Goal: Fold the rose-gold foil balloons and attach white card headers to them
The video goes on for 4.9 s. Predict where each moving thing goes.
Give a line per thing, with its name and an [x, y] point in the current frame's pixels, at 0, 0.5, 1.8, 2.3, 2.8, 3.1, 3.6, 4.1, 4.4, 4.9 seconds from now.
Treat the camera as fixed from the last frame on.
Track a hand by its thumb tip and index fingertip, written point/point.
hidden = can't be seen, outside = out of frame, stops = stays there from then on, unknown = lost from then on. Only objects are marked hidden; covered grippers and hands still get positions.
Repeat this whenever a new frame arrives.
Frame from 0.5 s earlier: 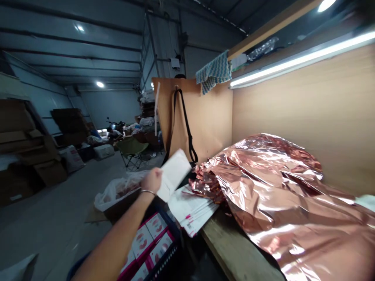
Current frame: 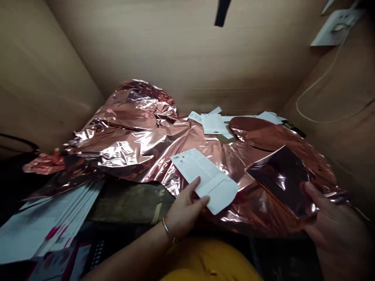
small folded rose-gold foil balloon: hidden hidden [262, 191] [247, 185] hidden hidden hidden hidden hidden hidden
white printed card sleeve: [205, 180] [227, 198] [215, 184] [218, 186] [219, 188] [221, 190] [218, 183] stops
left hand: [210, 203]/[201, 179] [219, 221]/[221, 178] [212, 210]/[215, 166] [213, 210]/[222, 167] [213, 210]/[225, 169] [204, 199]/[230, 175] [210, 198]/[216, 187] [202, 203]/[210, 198] [204, 201]/[209, 195] [203, 201]/[209, 194]

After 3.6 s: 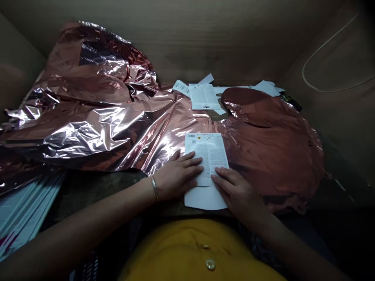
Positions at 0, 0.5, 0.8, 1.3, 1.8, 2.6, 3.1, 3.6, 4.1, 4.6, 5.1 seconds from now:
white printed card sleeve: [206, 168] [204, 169] [203, 168] [203, 167] [203, 167] [204, 167] [203, 167] [205, 172] [205, 170] [204, 163] [205, 158]
left hand: [196, 186]/[203, 172] [187, 191]/[196, 185] [189, 190]/[195, 181] [188, 189]/[195, 180] [188, 188]/[193, 180] [188, 188]/[194, 180] [188, 189]/[195, 181] [190, 194]/[197, 189] [201, 214]/[200, 193] [200, 190]/[194, 191] [199, 177]/[196, 159]
right hand: [219, 185]/[210, 177] [203, 181]/[205, 183] [209, 179]/[208, 181] [200, 183]/[193, 181] [201, 186]/[194, 184] [199, 183]/[197, 185] [197, 182]/[196, 185] [272, 232]/[269, 226] [219, 206]/[217, 193] [222, 190]/[223, 194] [223, 183]/[233, 172]

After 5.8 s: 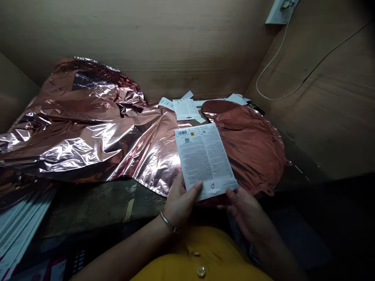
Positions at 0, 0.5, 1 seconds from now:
white printed card sleeve: [204, 161] [206, 166] [210, 170]
left hand: [206, 182]/[199, 170] [213, 192]/[219, 179] [215, 187]/[215, 175]
right hand: [227, 188]/[224, 178] [218, 197]/[215, 195] [253, 203]/[247, 181]

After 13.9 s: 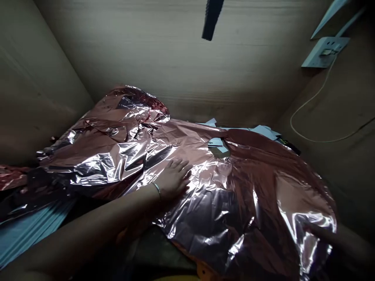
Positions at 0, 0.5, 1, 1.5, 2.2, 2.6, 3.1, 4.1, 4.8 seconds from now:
large rose-gold foil balloon: [223, 199] [232, 211] [178, 192] [187, 179] [184, 179] [193, 200] [199, 183] [203, 191] [204, 205]
left hand: [188, 181]/[191, 168] [202, 209]/[209, 197] [170, 246]/[175, 230] [163, 225]/[166, 213] [159, 240]/[163, 243] [187, 255]/[196, 237] [169, 197]/[169, 177] [181, 229]/[190, 226] [229, 242]/[241, 222]

